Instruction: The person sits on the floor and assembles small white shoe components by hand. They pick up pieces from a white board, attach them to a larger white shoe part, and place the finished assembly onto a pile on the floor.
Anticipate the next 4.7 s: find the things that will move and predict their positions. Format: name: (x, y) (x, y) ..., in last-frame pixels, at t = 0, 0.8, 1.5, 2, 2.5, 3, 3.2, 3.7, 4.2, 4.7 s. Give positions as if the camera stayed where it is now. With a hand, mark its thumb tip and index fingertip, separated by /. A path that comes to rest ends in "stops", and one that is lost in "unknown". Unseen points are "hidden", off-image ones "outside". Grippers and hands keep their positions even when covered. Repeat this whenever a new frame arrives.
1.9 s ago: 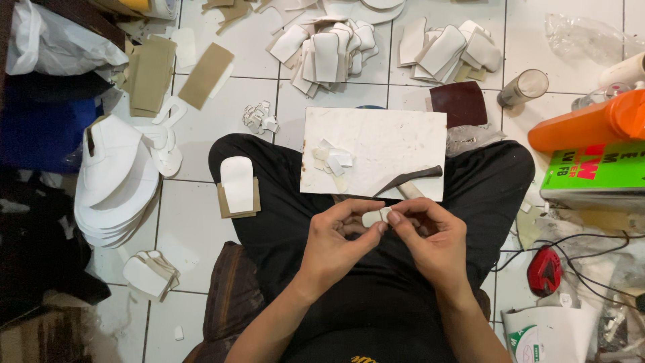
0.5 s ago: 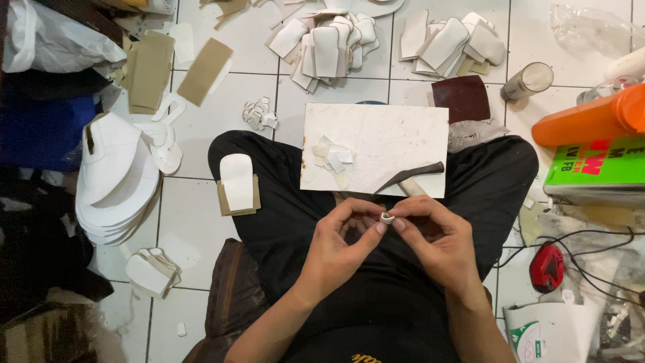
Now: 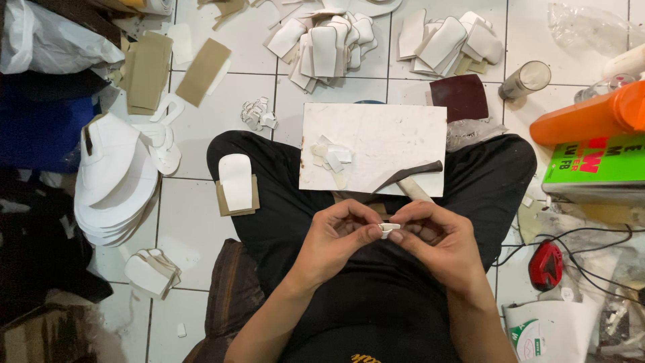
left hand: (384, 229)/(381, 222) (377, 221)/(373, 217) (380, 232)/(380, 216) (381, 233)/(377, 226) (382, 237)/(377, 233) (376, 240)/(372, 236) (376, 238)/(372, 233) (379, 235)/(378, 233) (376, 238)/(377, 241) (384, 242)/(385, 229)
right hand: (391, 232)/(395, 218) (390, 234)/(394, 217) (386, 232)/(394, 230) (384, 237)/(391, 232) (394, 240)/(404, 240) (386, 240)/(391, 241) (385, 239)/(394, 243) (388, 239)/(399, 241) (389, 246)/(405, 244) (391, 238)/(421, 224)

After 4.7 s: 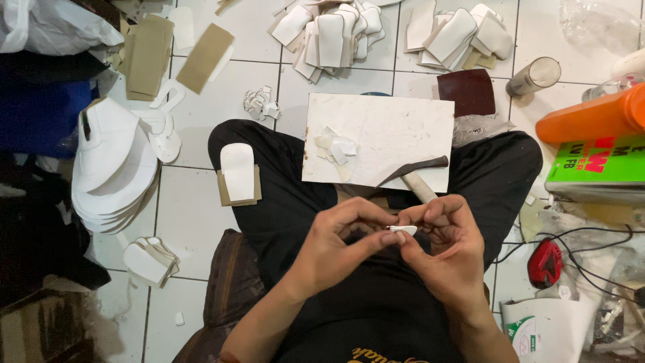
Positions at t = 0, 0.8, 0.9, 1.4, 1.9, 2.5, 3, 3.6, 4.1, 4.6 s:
small white folded leather tab: (402, 230) (392, 231) (391, 234) (393, 221) (396, 216) (376, 218) (381, 216) (388, 216) (386, 217) (388, 223)
left hand: (393, 237)/(393, 224) (384, 225)/(386, 230) (385, 229)/(389, 236) (383, 220)/(386, 221) (387, 216)/(386, 216) (379, 219)/(380, 218) (383, 220)/(379, 217) (383, 222)/(383, 218) (382, 217)/(381, 221) (383, 213)/(378, 196)
right hand: (398, 234)/(430, 220) (397, 231)/(405, 217) (398, 231)/(403, 217) (386, 240)/(403, 202) (393, 223)/(407, 202) (384, 221)/(385, 220) (392, 220)/(393, 211) (393, 220)/(396, 217) (386, 222)/(390, 220) (386, 225)/(391, 215)

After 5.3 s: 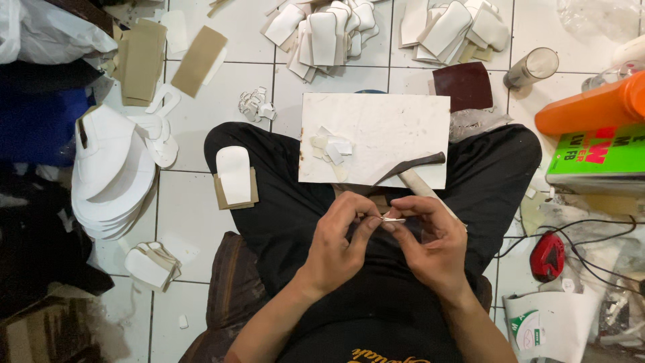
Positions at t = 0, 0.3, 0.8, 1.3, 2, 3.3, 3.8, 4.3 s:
small white folded leather tab: (391, 219) (389, 217) (392, 221) (393, 226) (379, 212) (377, 145) (374, 148) (372, 145)
hammer with wrapped handle: (408, 175) (408, 175) (408, 175) (408, 175) (408, 175) (403, 160) stops
left hand: (377, 214)/(380, 219) (375, 212)/(380, 216) (378, 215)/(382, 218) (383, 222)/(386, 220) (374, 213)/(375, 211) (374, 144)/(369, 150) (372, 148)/(368, 152) (372, 152)/(373, 142)
right hand: (385, 222)/(397, 200) (384, 221)/(403, 181) (381, 227)/(413, 181) (383, 228)/(403, 188) (387, 221)/(384, 210) (404, 163)/(395, 170) (404, 162)/(403, 172) (405, 162)/(405, 176)

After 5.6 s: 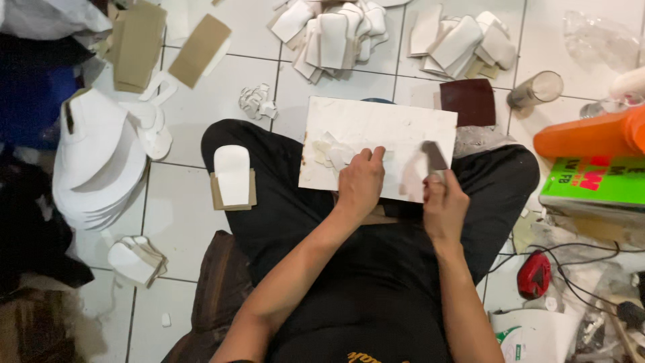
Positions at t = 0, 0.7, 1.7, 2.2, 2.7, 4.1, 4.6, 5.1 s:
small white folded leather tab: hidden (383, 226) (394, 263) (394, 266) (391, 258) (382, 245) (391, 243) (386, 252)
hammer with wrapped handle: (436, 169) (413, 171) stops
left hand: (375, 168)/(380, 154) (374, 230)/(383, 235) (372, 252)/(383, 260) (372, 256)/(379, 260) (386, 262)/(388, 257) (380, 251)/(377, 247) (379, 248)/(380, 243) (382, 257)/(377, 254)
right hand: (432, 178)/(426, 186) (386, 231)/(383, 218) (384, 260)/(404, 239) (391, 267)/(423, 234) (393, 261)/(430, 234) (388, 247)/(414, 221) (399, 239)/(417, 223) (380, 259)/(386, 254)

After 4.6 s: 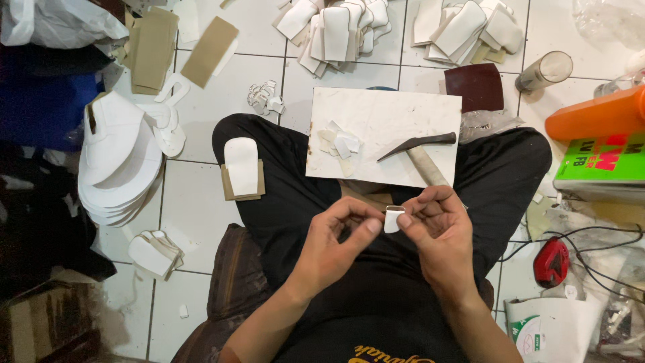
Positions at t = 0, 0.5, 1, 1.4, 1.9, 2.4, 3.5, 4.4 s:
small white folded leather tab: (393, 220) (387, 226) (399, 223) (390, 220) (395, 247) (394, 241) hidden hidden
small cream leather tab: hidden hidden hidden hidden hidden hidden (343, 145) (388, 155)
left hand: (380, 222)/(381, 218) (382, 228)/(377, 227) (384, 232)/(384, 226) (372, 219)/(370, 224) (374, 246)/(382, 244) (376, 234)/(379, 236) (294, 112)/(301, 102) (327, 166)/(321, 134)
right hand: (401, 215)/(419, 200) (382, 234)/(388, 229) (397, 224)/(398, 222) (385, 229)/(399, 204) (407, 248)/(403, 249) (396, 250)/(416, 228) (349, 152)/(350, 141) (390, 156)/(391, 139)

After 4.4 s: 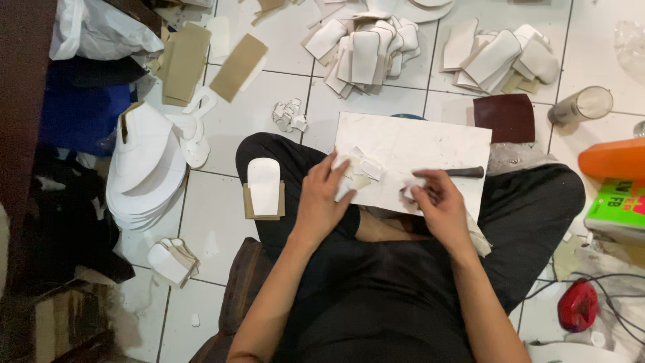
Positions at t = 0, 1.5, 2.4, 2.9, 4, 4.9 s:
small cream leather tab: (412, 186) (395, 168) stops
left hand: (350, 194)/(346, 163) (338, 169)/(343, 149) (349, 171)/(352, 159) (349, 172)/(352, 161) stops
right hand: (414, 188)/(417, 170) (515, 167)/(509, 161) (508, 158)/(510, 164) (505, 158)/(507, 160) (498, 163)/(499, 161) (499, 162)/(500, 162)

